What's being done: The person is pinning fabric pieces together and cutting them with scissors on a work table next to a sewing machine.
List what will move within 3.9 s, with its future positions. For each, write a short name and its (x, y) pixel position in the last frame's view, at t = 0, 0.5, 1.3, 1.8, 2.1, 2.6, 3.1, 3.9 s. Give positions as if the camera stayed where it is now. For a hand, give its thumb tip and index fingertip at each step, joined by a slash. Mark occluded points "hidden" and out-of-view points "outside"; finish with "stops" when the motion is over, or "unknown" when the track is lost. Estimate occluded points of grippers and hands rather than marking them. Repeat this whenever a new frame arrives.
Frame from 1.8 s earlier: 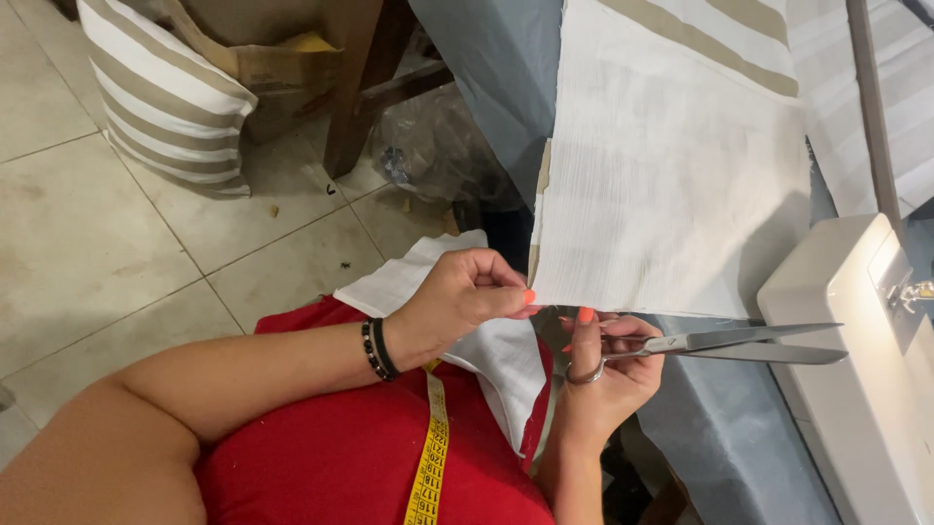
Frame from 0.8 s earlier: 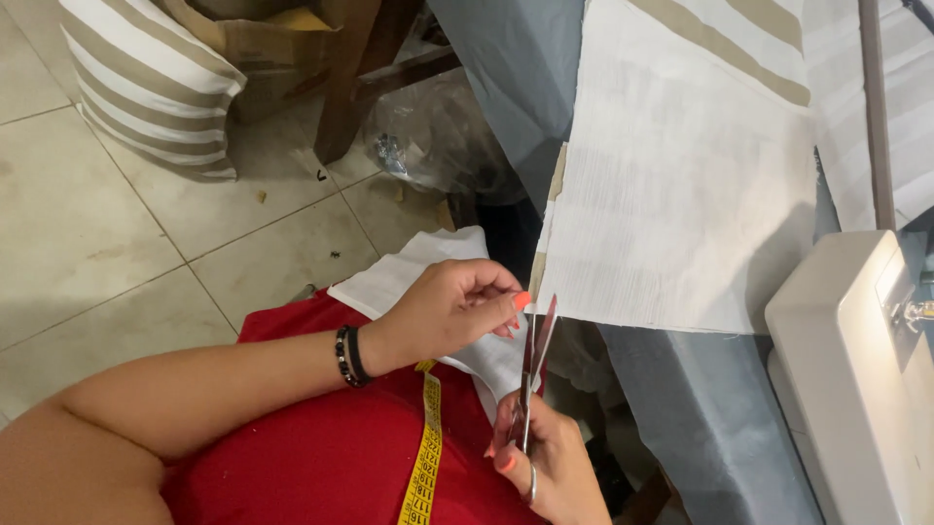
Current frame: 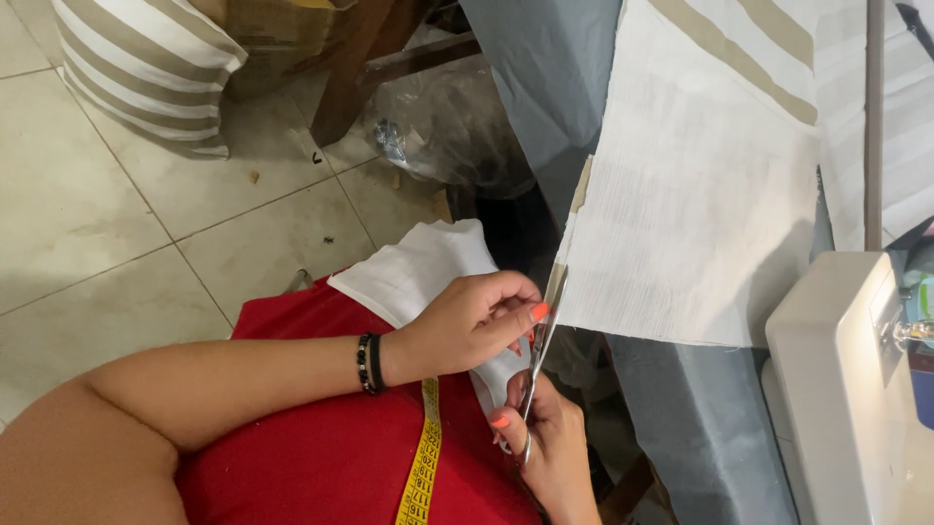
metal scissors: (534, 360) (538, 370) (549, 356) (560, 338) (569, 316) (573, 318) (578, 298) (643, 426)
white and beige-striped fabric panel: (700, 168) (695, 175) (700, 169) (704, 150) (704, 144) (705, 153) (699, 153) (692, 161)
narrow fabric strip: (566, 245) (561, 250) (561, 266) (567, 257) (572, 246) (574, 250) (572, 260) (596, 391)
left hand: (539, 315)/(541, 318) (537, 315)/(534, 320) (543, 338)/(536, 344) (561, 268)/(550, 284) (565, 280)/(551, 295) (564, 285)/(549, 300) (560, 290)/(550, 307) (574, 435)/(567, 438)
right hand: (498, 411)/(512, 425) (501, 414)/(516, 430) (512, 393)/(523, 404) (524, 402)/(541, 410) (535, 370)/(542, 392) (543, 370)/(556, 386) (544, 346)/(555, 366) (548, 424)/(581, 424)

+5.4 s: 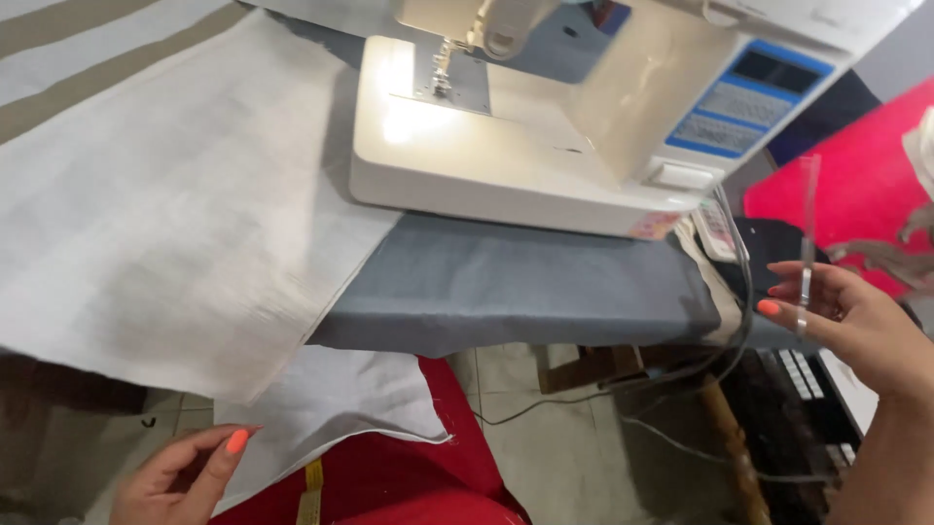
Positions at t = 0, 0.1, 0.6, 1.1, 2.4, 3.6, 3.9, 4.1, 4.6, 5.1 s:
metal scissors: (806, 267) (791, 277) (707, 247) hidden hidden (620, 308) (620, 308) (620, 308) hidden hidden
white and beige-striped fabric panel: (161, 175) (161, 175) (161, 175) (161, 175) (220, 250) (96, 230) (91, 237) (86, 245) (111, 261) (156, 256)
left hand: (246, 441)/(254, 431) (248, 433)/(253, 423) (238, 433)/(246, 428) (175, 434)/(194, 381) (191, 405)/(206, 379) (178, 443)/(174, 394) (164, 451)/(160, 407) (164, 452)/(158, 404) outside outside
right hand: (779, 305)/(779, 275) (787, 332)/(783, 289) (709, 260)/(717, 222) (496, 337)/(474, 314) (326, 390)/(340, 400) (327, 331)/(351, 387) (321, 342)/(333, 397) (323, 340)/(364, 387) (381, 334)/(362, 361) (251, 89)/(274, 45)

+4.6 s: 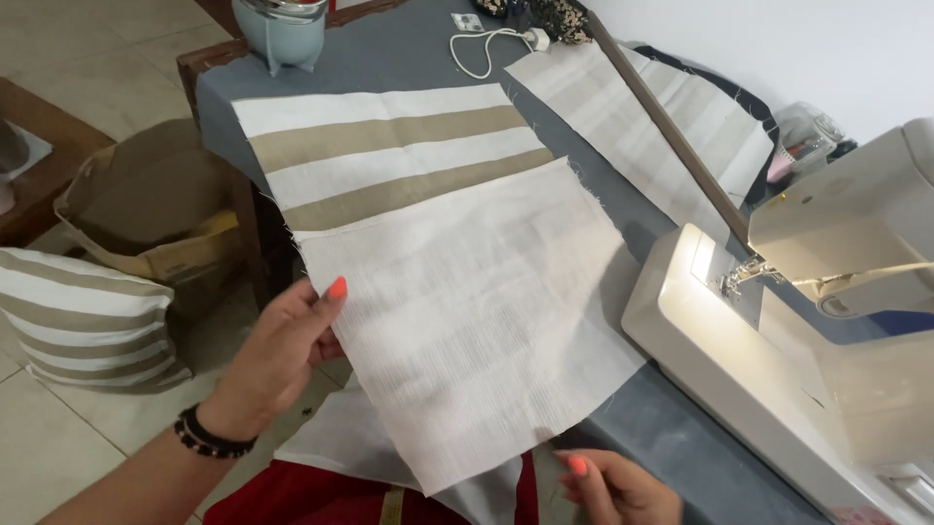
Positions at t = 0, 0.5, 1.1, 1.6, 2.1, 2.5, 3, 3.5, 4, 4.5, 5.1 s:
white and beige-striped fabric panel: (445, 270) (443, 272) (438, 264) (435, 212) (422, 206) (427, 232) (419, 271) (419, 271) (419, 271) (419, 271) (408, 236)
sequined pincushion: (562, 17) (562, 17) (562, 17) (562, 17) outside outside (481, 237) (441, 166) (431, 96) (385, 123) (385, 123)
teal-headed pin: hidden hidden hidden hidden hidden hidden hidden hidden (499, 64) (446, 209) (410, 294)
left hand: (348, 297)/(369, 294) (336, 327)/(356, 300) (364, 344)/(384, 320) (424, 308)/(427, 307) (389, 299)/(391, 284) (352, 332)/(321, 361) (455, 237)/(418, 125) (420, 144)/(412, 102) (401, 88)/(398, 58) (338, 307)/(334, 313) (380, 306)/(382, 295)
right hand: (596, 446)/(554, 451) (579, 211)/(603, 189) (564, 187)/(595, 182) (592, 12)/(597, 0) outside outside (552, 209)/(560, 207) (469, 141)/(481, 127) (499, 61)/(504, 68) (450, 206)/(457, 212) (413, 286)/(431, 287)

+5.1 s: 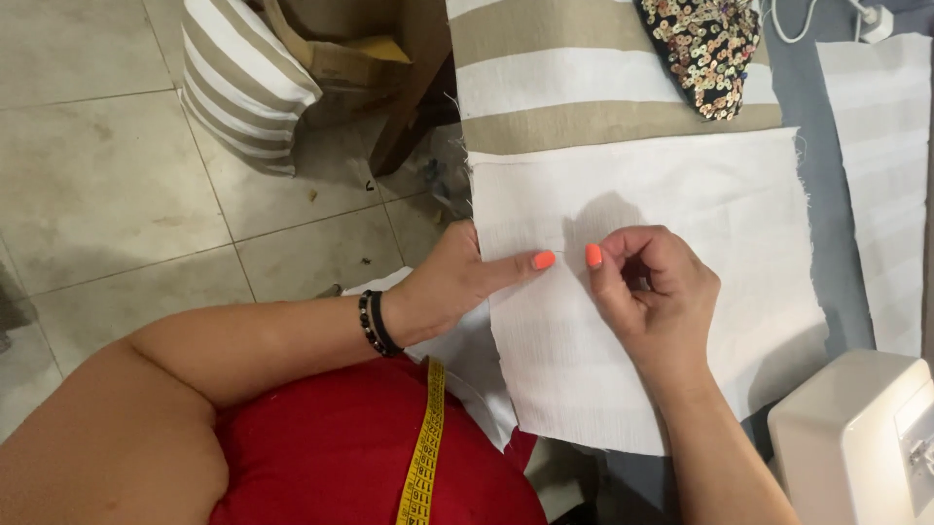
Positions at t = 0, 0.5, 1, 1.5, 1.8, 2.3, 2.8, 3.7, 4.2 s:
white and beige-striped fabric panel: (635, 197) (629, 189) (633, 189) (628, 199) (604, 175) (580, 189) (588, 204) (602, 217) (605, 216)
teal-headed pin: (575, 251) (561, 262) (573, 254) (522, 199) stops
left hand: (561, 256)/(556, 238) (560, 267)/(560, 239) (541, 268)/(554, 245) (539, 264)/(556, 240) (506, 211)/(515, 192) (491, 362)/(529, 328) (493, 383)/(527, 345) (494, 369)/(524, 329) (497, 373)/(530, 334)
right hand: (591, 248)/(606, 260) (571, 253)/(588, 270) (591, 247)/(599, 259) (606, 241)/(618, 226) (777, 62)/(772, 46) (728, 43)/(731, 46) (827, 105)/(774, 120) (561, 368)/(581, 368) (552, 367)/(575, 367)

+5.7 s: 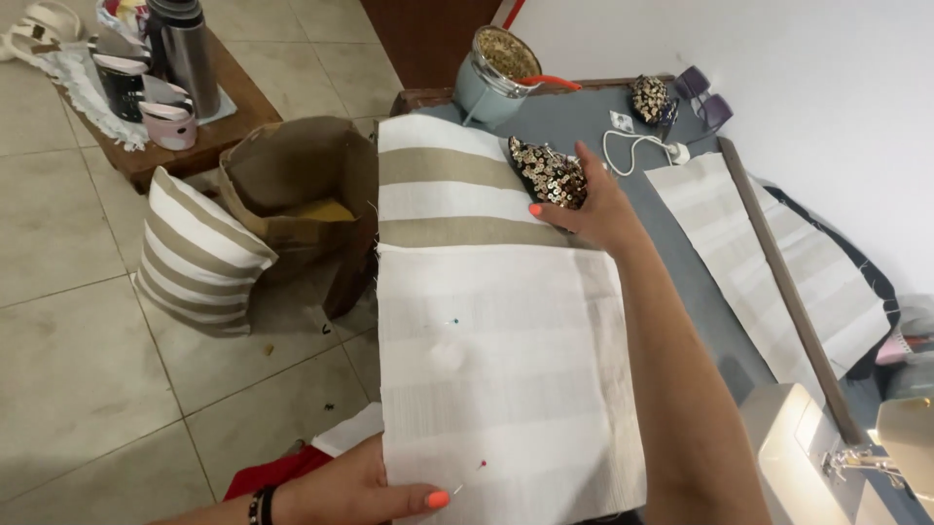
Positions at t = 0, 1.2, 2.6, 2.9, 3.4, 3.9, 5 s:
white and beige-striped fabric panel: (496, 314) (675, 328) (544, 292) (532, 286) (519, 273) (516, 276) (512, 281)
sequined pincushion: (552, 174) hidden (667, 239) stops
pink-headed pin: hidden hidden hidden (711, 255) (505, 325) (478, 342) (437, 303)
left hand: (444, 496)/(476, 456) (524, 355)/(545, 239) (460, 403)/(473, 380) (451, 375)/(462, 345) (451, 346)/(454, 326) (458, 346)/(465, 326) (434, 334)/(448, 318)
right hand: (538, 215)/(587, 146) (834, 337)/(853, 382) (700, 264)/(706, 267) (717, 252)/(720, 255) (516, 315)/(523, 321) (470, 332)/(487, 343) (630, 274)/(624, 258)

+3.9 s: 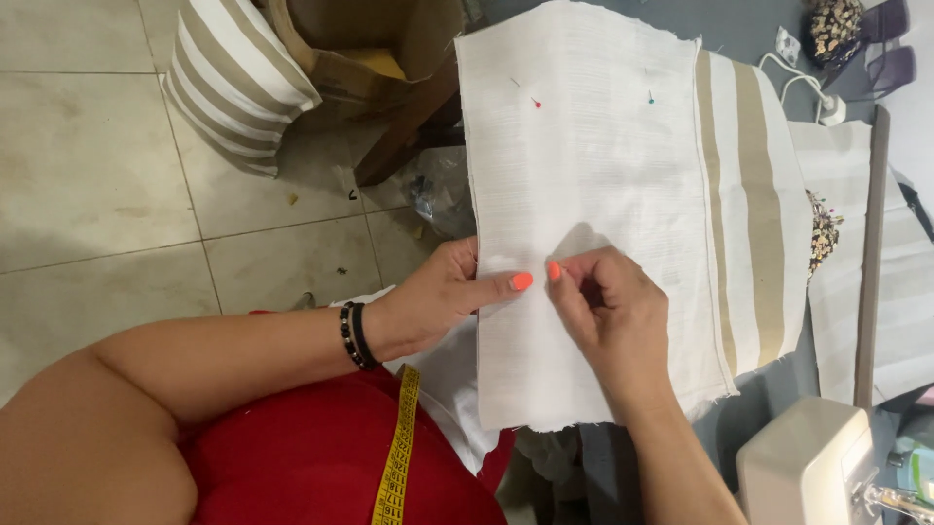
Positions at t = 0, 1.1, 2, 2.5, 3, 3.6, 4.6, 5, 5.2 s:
white and beige-striped fabric panel: (635, 216) (619, 218) (620, 228) (612, 232) (609, 207) (615, 208) (611, 207) (610, 215) (621, 215)
pink-headed pin: (544, 273) (514, 218) stops
left hand: (536, 278)/(545, 255) (510, 256)/(526, 239) (480, 331)/(500, 292) (475, 342)/(497, 301) (458, 315)/(485, 293) (487, 328)/(512, 297) (510, 323)/(532, 280) (522, 323)/(546, 288) (490, 342)/(516, 295)
right hand: (553, 266)/(567, 283) (770, 254)/(772, 232) (812, 245)/(824, 243) (825, 243)/(807, 243) outside/(903, 223) (589, 342)/(561, 314) (572, 325)/(559, 316) (552, 338)/(565, 319) (594, 318)/(613, 284)

